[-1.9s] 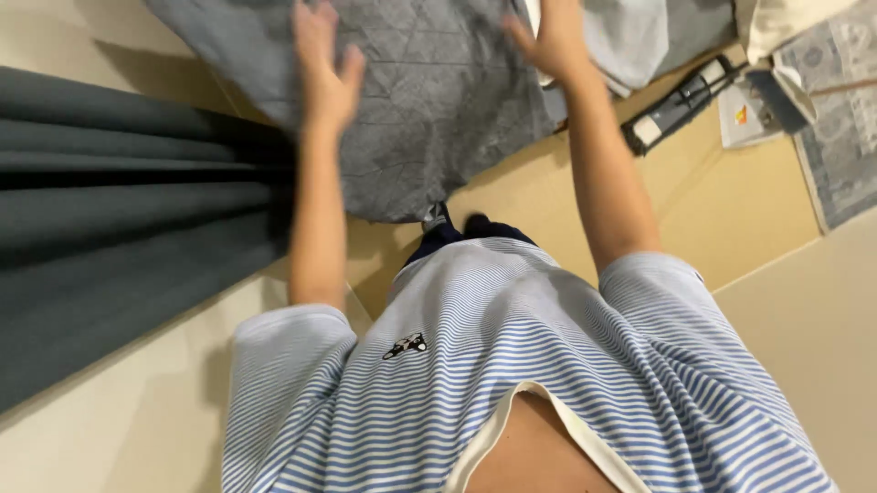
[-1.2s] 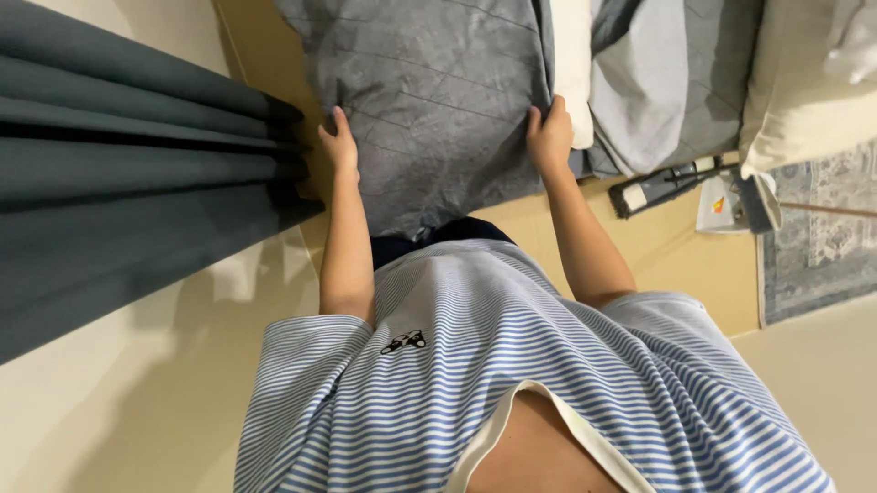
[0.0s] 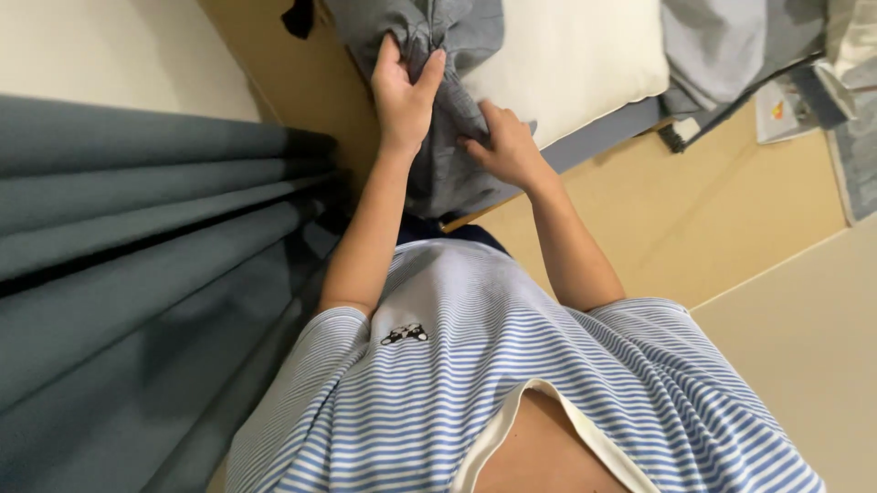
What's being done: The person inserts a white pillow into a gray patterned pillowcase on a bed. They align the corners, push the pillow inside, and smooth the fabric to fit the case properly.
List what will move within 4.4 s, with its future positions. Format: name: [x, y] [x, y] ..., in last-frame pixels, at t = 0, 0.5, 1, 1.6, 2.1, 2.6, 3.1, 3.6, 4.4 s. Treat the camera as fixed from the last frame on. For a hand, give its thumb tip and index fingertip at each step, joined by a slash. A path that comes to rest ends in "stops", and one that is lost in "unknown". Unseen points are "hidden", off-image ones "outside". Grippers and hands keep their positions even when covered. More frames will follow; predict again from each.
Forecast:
gray patterned pillowcase: [445, 82] [461, 36] outside outside outside outside outside outside outside
left hand: [441, 54]/[429, 40] outside outside outside outside outside outside outside outside
right hand: [467, 143]/[481, 103] [523, 32]/[517, 9] outside outside outside outside outside outside outside

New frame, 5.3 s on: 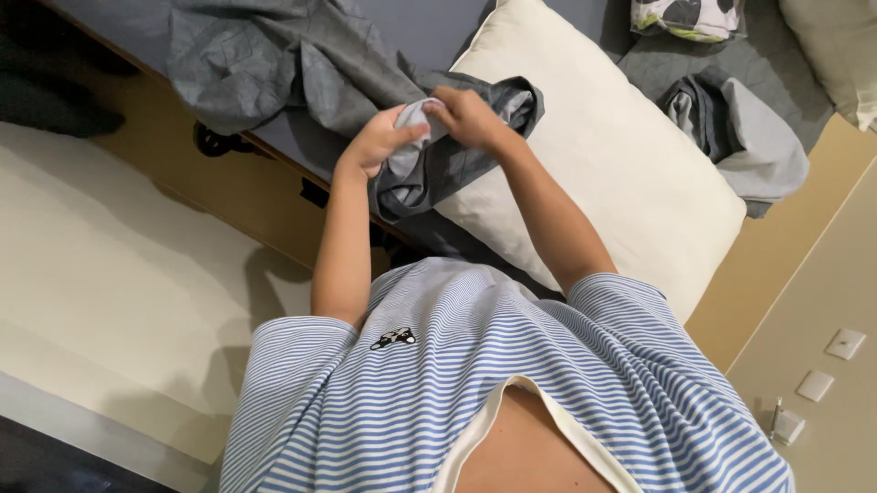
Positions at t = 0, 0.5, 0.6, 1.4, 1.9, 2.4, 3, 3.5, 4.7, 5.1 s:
gray patterned pillowcase: [359, 96] [374, 92] [377, 94] [381, 94] [385, 96] [377, 94] [386, 106] [382, 104] [381, 117] [403, 130]
left hand: [421, 116]/[432, 114] [394, 121]/[409, 128] [393, 114]/[416, 116] [350, 141]/[356, 135] [392, 137]/[419, 139] [415, 126]/[389, 89] [336, 104]/[356, 97] [363, 151]/[332, 121] [426, 149]/[422, 120] [366, 171]/[369, 164]
right hand: [431, 103]/[434, 97] [480, 42]/[492, 38] [441, 87]/[447, 62] [454, 36]/[462, 51] [442, 121]/[420, 106] [414, 94]/[428, 73] [475, 95]/[466, 68] [485, 78]/[478, 82] [434, 118]/[432, 92] [471, 103]/[466, 93]

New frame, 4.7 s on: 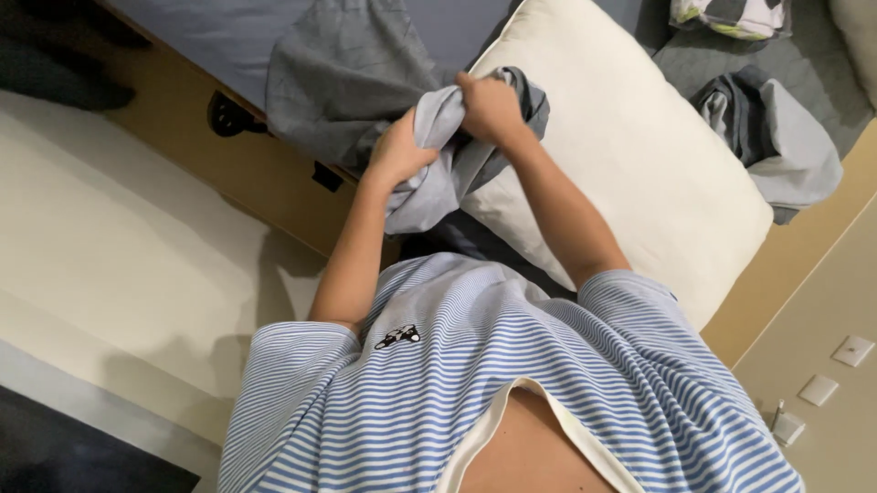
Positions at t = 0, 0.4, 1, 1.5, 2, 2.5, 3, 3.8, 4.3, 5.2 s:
gray patterned pillowcase: [400, 107] [421, 119] [415, 116] [437, 113] [426, 106] [437, 123] [438, 146] [413, 85] [384, 51] [420, 98]
left hand: [447, 143]/[444, 112] [380, 160]/[384, 153] [363, 126]/[372, 109] [388, 155]/[378, 150] [450, 105]/[451, 74] [390, 94]/[395, 84] [479, 139]/[470, 74] [332, 13]/outside [300, 79]/[277, 75] [344, 121]/[349, 107]
right hand: [455, 109]/[454, 81] [495, 94]/[490, 83] [497, 131]/[525, 82] [543, 81]/[546, 46] [500, 110]/[500, 64] [544, 88]/[526, 76] [514, 83]/[495, 82] [500, 77]/[480, 78] [541, 72]/[542, 65] [542, 84]/[544, 68]

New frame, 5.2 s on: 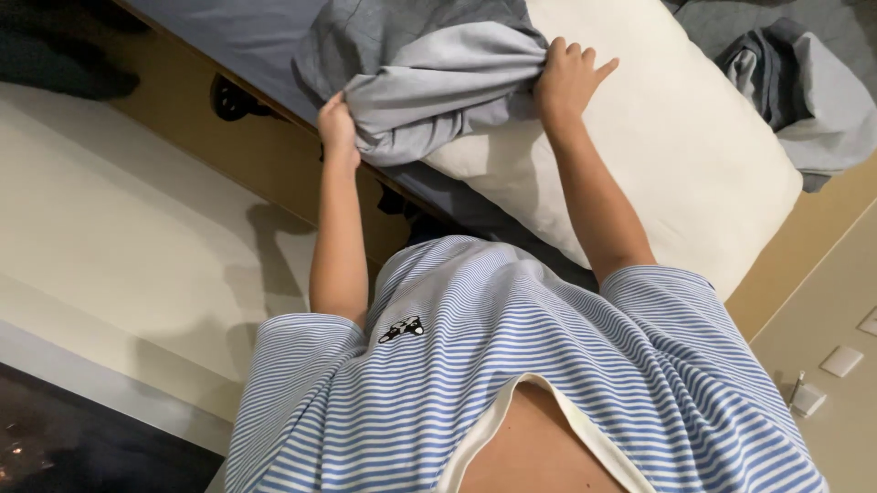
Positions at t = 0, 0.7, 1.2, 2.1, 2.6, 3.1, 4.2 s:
gray patterned pillowcase: [428, 75] [441, 89] [434, 106] [479, 92] [493, 122] [486, 121] [449, 122]
left hand: [349, 104]/[354, 88] [444, 149]/[416, 114] [406, 105]/[418, 108] [468, 125]/[437, 84] [453, 150]/[447, 131] [430, 122]/[410, 118] [356, 128]/[364, 116]
right hand: [557, 54]/[559, 37] [525, 56]/[538, 62] [498, 110]/[529, 42] [602, 6]/[588, 9] [622, 83]/[618, 99] [509, 121]/[510, 92] [528, 136]/[542, 82]

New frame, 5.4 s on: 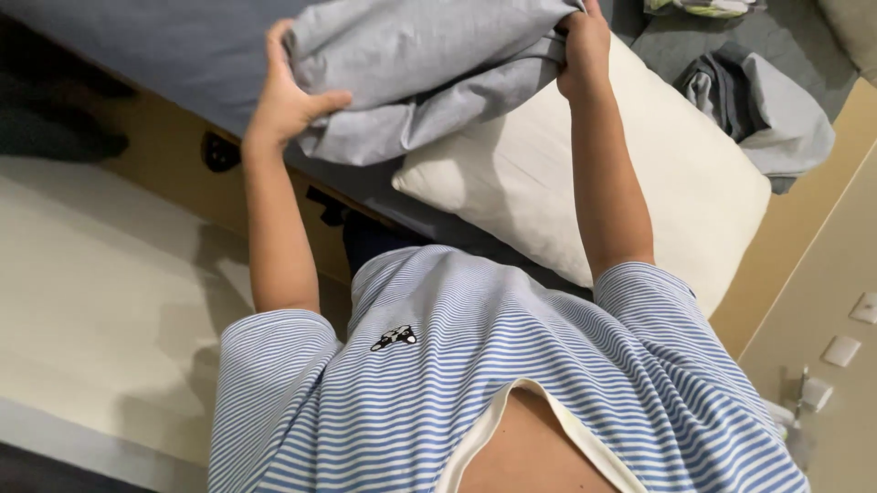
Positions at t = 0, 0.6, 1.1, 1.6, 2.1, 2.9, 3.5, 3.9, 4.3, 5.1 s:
gray patterned pillowcase: [428, 75] outside [358, 82] [341, 67] outside [350, 49] [354, 41] [374, 32] [381, 25] [399, 10]
white pillow: [596, 171] [596, 171] [596, 171] [596, 171] [596, 171] [596, 171] [596, 171] [602, 198] [591, 179] [579, 159]
left hand: [340, 88]/[288, 18] outside [273, 66]/[273, 59] [303, 101]/[265, 46] outside [405, 86]/[386, 10] outside outside outside [380, 75]/[355, 25]
right hand: [560, 27]/outside outside [458, 30]/[452, 35] [426, 13]/[437, 29] outside [467, 56]/[465, 27] [506, 44]/[538, 19] [532, 42]/[557, 35] [492, 33]/[497, 24] outside

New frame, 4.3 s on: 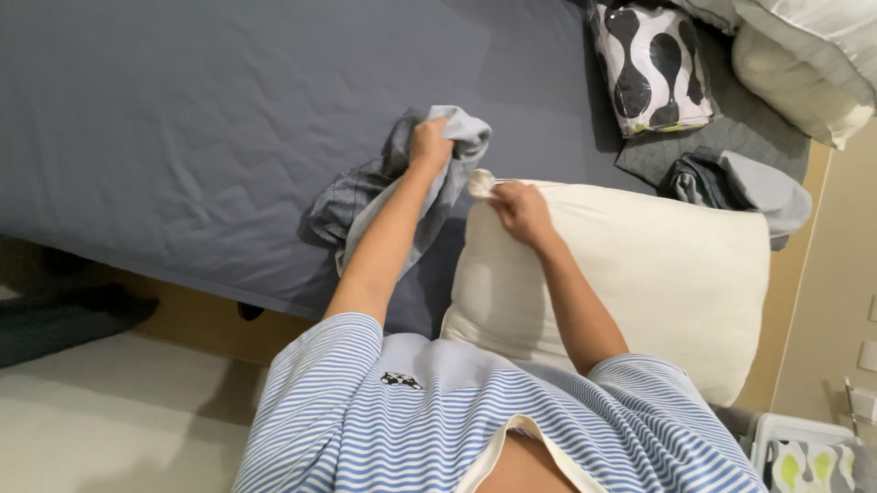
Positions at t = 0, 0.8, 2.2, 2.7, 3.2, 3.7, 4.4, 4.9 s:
gray patterned pillowcase: [391, 192] [405, 179] [381, 157] [380, 159] [383, 175] [375, 167] [385, 182] [377, 173]
white pillow: [614, 285] [592, 261] [534, 222] [534, 217] [557, 215] [553, 207] [550, 217] [554, 214]
left hand: [450, 131]/[451, 121] [398, 231]/[371, 201] [378, 238]/[378, 234] [369, 233]/[365, 230] [413, 260]/[412, 255] [418, 226]/[404, 231] [418, 134]/[398, 135] [438, 94]/[432, 96]
right hand: [497, 193]/[498, 184] [482, 148]/[486, 140] [391, 218]/[391, 202] [406, 228]/[382, 206] [415, 226]/[412, 205] [484, 167]/[481, 162] [500, 119]/[515, 105] [494, 142]/[499, 133]

